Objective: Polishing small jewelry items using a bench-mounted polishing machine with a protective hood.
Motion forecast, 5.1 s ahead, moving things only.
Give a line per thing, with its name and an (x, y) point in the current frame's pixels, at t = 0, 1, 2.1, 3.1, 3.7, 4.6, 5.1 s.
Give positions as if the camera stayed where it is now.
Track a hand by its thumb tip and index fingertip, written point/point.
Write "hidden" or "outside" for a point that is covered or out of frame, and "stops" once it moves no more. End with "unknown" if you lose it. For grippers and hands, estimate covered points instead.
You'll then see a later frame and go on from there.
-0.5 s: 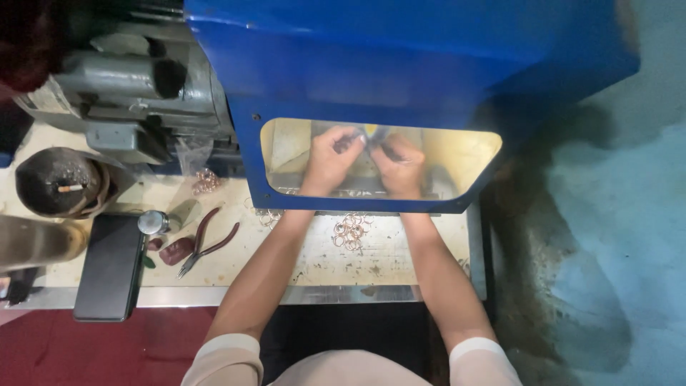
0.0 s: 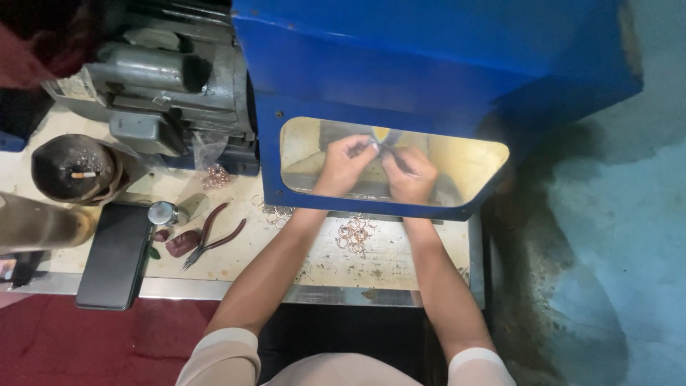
left hand: (381, 145)/(378, 139) (374, 150)/(378, 146) (378, 145)/(382, 143) (339, 124)/(346, 131) (374, 150)/(374, 138) stops
right hand: (382, 149)/(383, 157) (376, 156)/(382, 153) (383, 146)/(380, 158) (340, 216)/(340, 215) (375, 151)/(375, 151) stops

